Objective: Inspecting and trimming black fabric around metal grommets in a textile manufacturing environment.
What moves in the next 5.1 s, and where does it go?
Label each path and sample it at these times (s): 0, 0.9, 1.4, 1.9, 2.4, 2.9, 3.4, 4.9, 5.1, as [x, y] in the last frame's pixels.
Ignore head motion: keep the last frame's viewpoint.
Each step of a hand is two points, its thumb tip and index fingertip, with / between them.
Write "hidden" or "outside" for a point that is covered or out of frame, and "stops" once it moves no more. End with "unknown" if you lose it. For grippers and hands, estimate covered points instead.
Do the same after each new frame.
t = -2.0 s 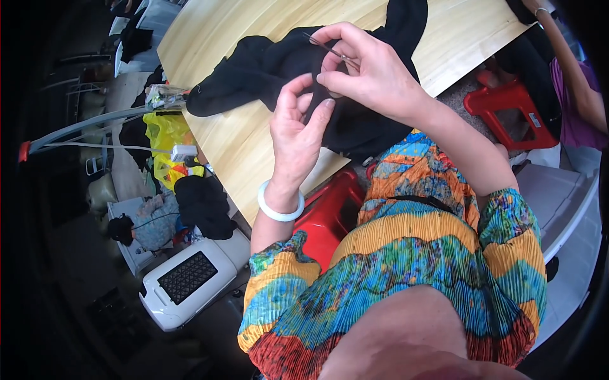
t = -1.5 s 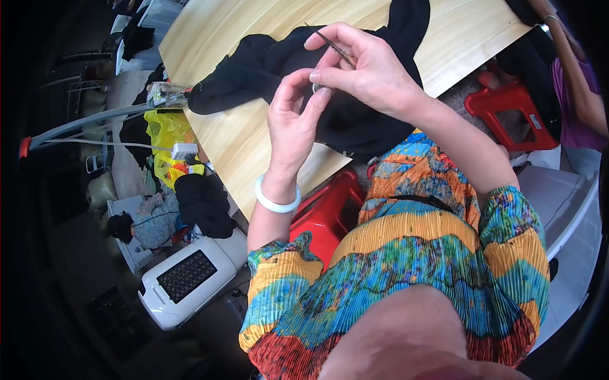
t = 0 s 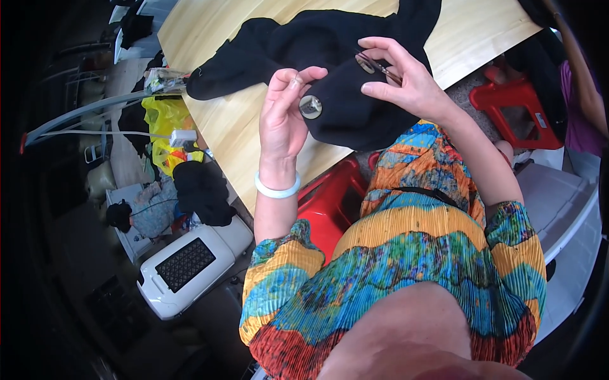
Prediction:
black buttoned cardigan: [328, 59] [324, 59] [327, 56] [342, 56] [342, 58] [341, 60] [335, 66] [341, 61] [338, 63]
metal thread snips: [379, 67] [371, 82] [367, 101] [387, 109] [379, 117] [382, 92] [380, 69] [387, 51] [423, 31]
left hand: [294, 80]/[298, 77] [329, 113]/[330, 93] [336, 115]/[338, 96] [339, 119]/[330, 92] [346, 130]/[339, 104] [337, 129]/[333, 101] [277, 112]/[297, 86] [300, 71]/[330, 61] [301, 76]/[329, 67]
right hand: [368, 87]/[365, 46] [357, 90]/[349, 55] [365, 97]/[348, 83] [385, 121]/[385, 104] [380, 128]/[378, 118] [387, 102]/[387, 91] [368, 79]/[356, 47] [372, 59]/[373, 40] [407, 32]/[413, 17]

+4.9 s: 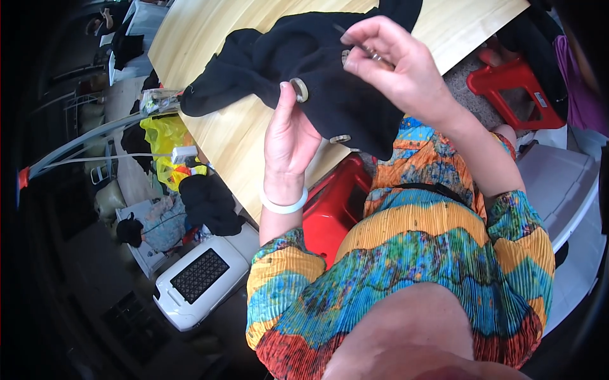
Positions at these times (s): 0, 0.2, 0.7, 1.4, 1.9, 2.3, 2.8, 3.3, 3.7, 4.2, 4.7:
black buttoned cardigan: [322, 66] [319, 68] [312, 83] [299, 47] [301, 53] [303, 53] [311, 62] [322, 61] stops
metal thread snips: [366, 50] [401, 24] [340, 57] [352, 55] [362, 53] [336, 78] [366, 69] [384, 38] [363, 105] [362, 108] [385, 35]
left hand: [282, 82]/[311, 67] [283, 87]/[311, 74] [270, 63]/[301, 53] [305, 108]/[297, 78] [303, 103]/[300, 77] [301, 98]/[310, 89] [300, 97]/[308, 80] [314, 104]/[312, 74] [315, 109]/[308, 83] [316, 116]/[308, 76] [303, 109]/[301, 74]
right hand: [352, 60]/[350, 41] [384, 28]/[388, 10] [321, 74]/[311, 38] outside [330, 66]/[324, 35] [332, 85]/[325, 65] [343, 82]/[339, 57] [367, 54]/[370, 36] [369, 115]/[367, 105] [364, 116]/[365, 106] [382, 58]/[380, 42]

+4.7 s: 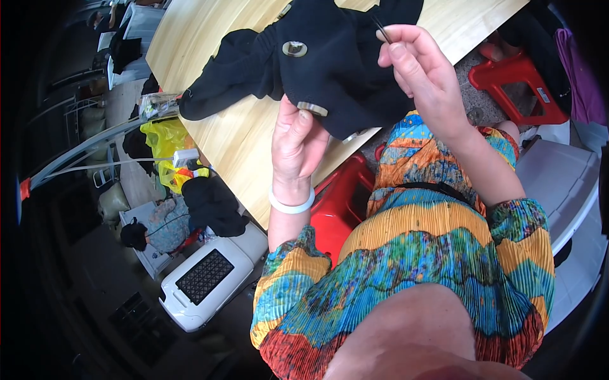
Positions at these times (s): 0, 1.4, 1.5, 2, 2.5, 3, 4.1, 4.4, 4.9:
black buttoned cardigan: [322, 65] [319, 68] [318, 67] [311, 58] [322, 61] stops
metal thread snips: [384, 34] [328, 22] [360, 19] [355, 83] [382, 60] [356, 91] [357, 75] [382, 84] [352, 93]
left hand: [303, 113]/[300, 76] [309, 113]/[299, 81] [308, 111]/[295, 82] [300, 90]/[319, 84] [312, 89]/[314, 99] [319, 96]/[317, 110] [321, 98]/[320, 110] [314, 89]/[318, 98] [326, 100]/[330, 93]
right hand: [382, 58]/[379, 41] [308, 40]/[309, 13] [326, 45]/[326, 15] [336, 94]/[336, 67] [372, 75]/[373, 47] [378, 96]/[373, 77] [369, 86]/[364, 68] [361, 103]/[360, 62] [368, 80]/[353, 66]

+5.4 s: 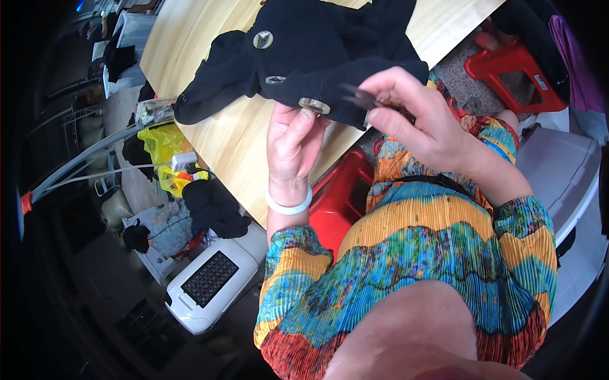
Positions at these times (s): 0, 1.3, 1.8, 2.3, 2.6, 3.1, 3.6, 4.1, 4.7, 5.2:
metal thread snips: [371, 101] [387, 47] [383, 40] [372, 59] [328, 95] [344, 74] [340, 115] [363, 63] [360, 18] [340, 25]
left hand: [305, 111]/[304, 79] [307, 117]/[304, 79] [302, 115]/[306, 81] [280, 106]/[289, 71] [283, 104]/[296, 70] [277, 116]/[288, 73] [295, 126]/[301, 90] [280, 113]/[295, 74] [251, 80]/[289, 61] [286, 87]/[312, 79]
right hand: [370, 115]/[369, 94] [380, 60]/[370, 28] [365, 40]/[359, 25] [342, 81]/[329, 57] [330, 77]/[324, 69] [342, 98]/[343, 68] [346, 133]/[351, 112] [354, 75]/[353, 45] [332, 35]/[328, 21] [323, 50]/[320, 33]

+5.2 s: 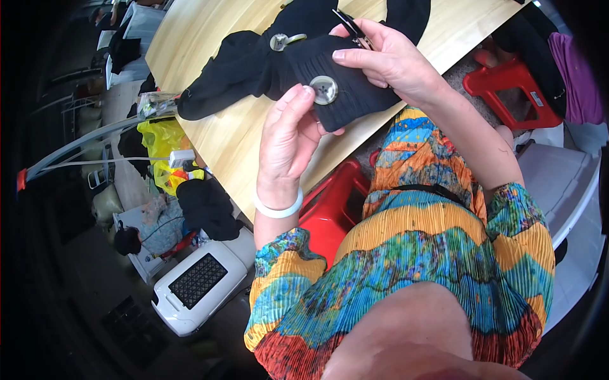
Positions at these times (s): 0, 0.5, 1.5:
black buttoned cardigan: [314, 57] [318, 52] [326, 55]
metal thread snips: [356, 33] [374, 71] [360, 92]
left hand: [301, 86]/[325, 81] [320, 76]/[326, 83] [328, 87]/[328, 102]
right hand: [339, 55]/[335, 38] [369, 86]/[372, 59] [375, 97]/[382, 82]

